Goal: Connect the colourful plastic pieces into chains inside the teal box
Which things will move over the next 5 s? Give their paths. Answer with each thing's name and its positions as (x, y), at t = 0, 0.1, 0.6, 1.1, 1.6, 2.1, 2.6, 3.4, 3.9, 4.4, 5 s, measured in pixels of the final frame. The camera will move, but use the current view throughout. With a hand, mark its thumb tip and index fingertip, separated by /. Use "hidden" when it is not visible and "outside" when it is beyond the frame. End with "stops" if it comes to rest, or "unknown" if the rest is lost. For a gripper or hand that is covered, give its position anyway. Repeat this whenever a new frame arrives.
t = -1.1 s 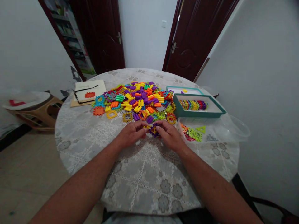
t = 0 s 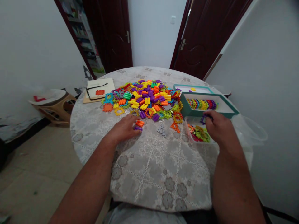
purple flat toothed piece: (204, 119) (196, 118) (163, 132) (158, 134) (158, 131) (165, 125) (163, 125) (161, 124) (159, 125) (172, 115) (197, 101)
orange and purple ribbed blocks: (139, 126) (139, 127) (145, 128) (150, 130) (151, 127) (149, 123) (149, 120) stops
left hand: (139, 130)/(141, 121) (139, 133)/(142, 123) (145, 132)/(147, 125) (150, 134)/(153, 129) (149, 130)/(150, 129) (150, 126)/(151, 124) (150, 123)/(150, 121) (149, 121)/(148, 120) (149, 122)/(149, 120) stops
right hand: (206, 119)/(201, 115) (199, 117)/(194, 112) (166, 131)/(161, 129) (160, 134)/(154, 132) (159, 129)/(155, 125) (169, 123)/(163, 117) (166, 124)/(162, 119) (164, 126)/(162, 124) (163, 128)/(161, 127) (178, 118)/(173, 115) (201, 102)/(201, 102)

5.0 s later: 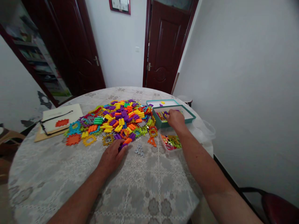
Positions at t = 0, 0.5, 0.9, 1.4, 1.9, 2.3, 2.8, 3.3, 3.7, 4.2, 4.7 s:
orange and purple ribbed blocks: (126, 143) (126, 144) (130, 147) (143, 119) hidden hidden hidden hidden hidden hidden hidden
bunch of yellow, orange and purple blocks: hidden hidden hidden (130, 132) (130, 132) (130, 132) (128, 138) (135, 146) (143, 138) (136, 146) (133, 149)
left hand: (127, 146)/(126, 143) (128, 147)/(127, 144) (130, 150)/(131, 145) (125, 147)/(126, 143) (113, 143)/(113, 136) (116, 145)/(114, 136) (121, 147)/(120, 139) (124, 149)/(123, 146) (117, 141)/(118, 140) (126, 145)/(128, 144) (125, 145)/(128, 146)
right hand: (169, 115)/(169, 115) (163, 117)/(163, 119) (137, 143)/(133, 134) (143, 119)/(141, 119) unknown

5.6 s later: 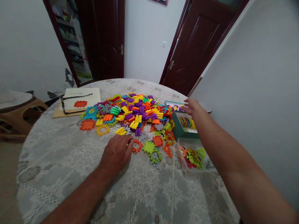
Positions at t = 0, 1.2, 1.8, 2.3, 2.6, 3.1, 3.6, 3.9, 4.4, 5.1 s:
orange toothed frame piece: (136, 146) (139, 147) (142, 148) hidden hidden hidden hidden hidden hidden hidden
stack of green and orange toothed pieces: (155, 156) (154, 156) (156, 146) (147, 156) (154, 151) (148, 158) stops
left hand: (133, 143)/(134, 141) (137, 150)/(138, 145) (137, 151)/(142, 139) (145, 154)/(149, 153) (129, 147)/(130, 140) (139, 156)/(139, 150) (145, 159)/(147, 159) (142, 162)/(148, 157) (143, 162)/(151, 152) (137, 154)/(144, 146)
right hand: (183, 101)/(185, 98) (155, 166)/(152, 157) (161, 148)/(157, 146) (152, 158)/(147, 151) (157, 155)/(156, 151) (152, 164)/(149, 158) (151, 162)/(148, 157) (151, 162)/(147, 156) (151, 161)/(147, 152) (152, 163)/(148, 157)

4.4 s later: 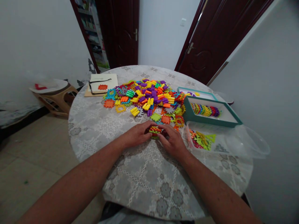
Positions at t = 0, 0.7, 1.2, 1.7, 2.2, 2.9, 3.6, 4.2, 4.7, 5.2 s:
stack of green and orange toothed pieces: (156, 131) (157, 132) (156, 137) (157, 133) (154, 137) (155, 137) (155, 135) (156, 134) (156, 135) (201, 106)
lime green toothed square: (156, 116) (156, 116) (157, 116) (156, 128) hidden hidden hidden hidden hidden hidden
orange toothed square: (166, 119) (166, 119) (166, 119) (166, 119) (166, 119) (157, 113) (153, 131) hidden hidden hidden
left hand: (151, 135)/(159, 128) (147, 128)/(154, 123) (156, 120)/(157, 116) (151, 132)/(154, 133) (157, 122)/(160, 118) (155, 115)/(154, 115) (149, 137)/(157, 128) (150, 139)/(158, 129) (151, 138)/(157, 122) (150, 135)/(156, 124)
right hand: (159, 134)/(156, 127) (160, 137)/(156, 131) (161, 142)/(157, 138) (160, 139)/(158, 133) (157, 143)/(151, 135) (158, 141)/(153, 135) (160, 139)/(155, 131) (157, 141)/(155, 128) (158, 141)/(157, 136) (201, 107)/(204, 106)

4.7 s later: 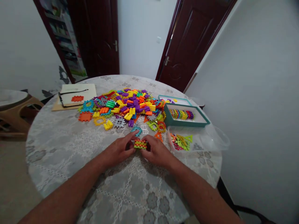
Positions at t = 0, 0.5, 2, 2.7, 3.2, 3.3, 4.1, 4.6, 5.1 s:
stack of green and orange toothed pieces: (140, 144) (180, 111) (174, 113) stops
teal toothed piece: (137, 131) (137, 131) (137, 131) (137, 134) (140, 140) (141, 142) (151, 136) (150, 139) (149, 139)
left hand: (135, 148)/(141, 131) (135, 145)/(141, 133) (132, 138)/(137, 129) (135, 140)/(137, 128) (135, 141)/(140, 137) (136, 143)/(140, 140) (137, 136)/(138, 131) stops
right hand: (143, 150)/(142, 145) (179, 112)/(182, 111) (155, 134)/(152, 131) (148, 146)/(144, 140) (147, 146)/(144, 138) (145, 146)/(141, 140) (155, 135)/(152, 134) (155, 137)/(151, 135) (153, 137)/(150, 135)

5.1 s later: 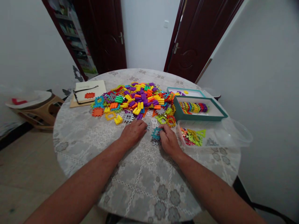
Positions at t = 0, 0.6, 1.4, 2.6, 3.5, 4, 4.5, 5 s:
grey toothed grid square: (128, 117) (130, 119) (137, 126) hidden hidden hidden hidden hidden
left hand: (145, 131)/(146, 128) (133, 121)/(133, 118) (137, 131)/(138, 124) (148, 133)/(151, 133) (141, 124)/(145, 120) (147, 129)/(149, 128) (148, 130)/(151, 131) (149, 135)/(153, 129)
right hand: (161, 132)/(158, 130) (159, 133)/(158, 131) (159, 133)/(157, 131) (158, 135)/(157, 129) (161, 131)/(158, 126) (159, 132)/(157, 124) (157, 134)/(153, 123) (155, 136)/(151, 126)

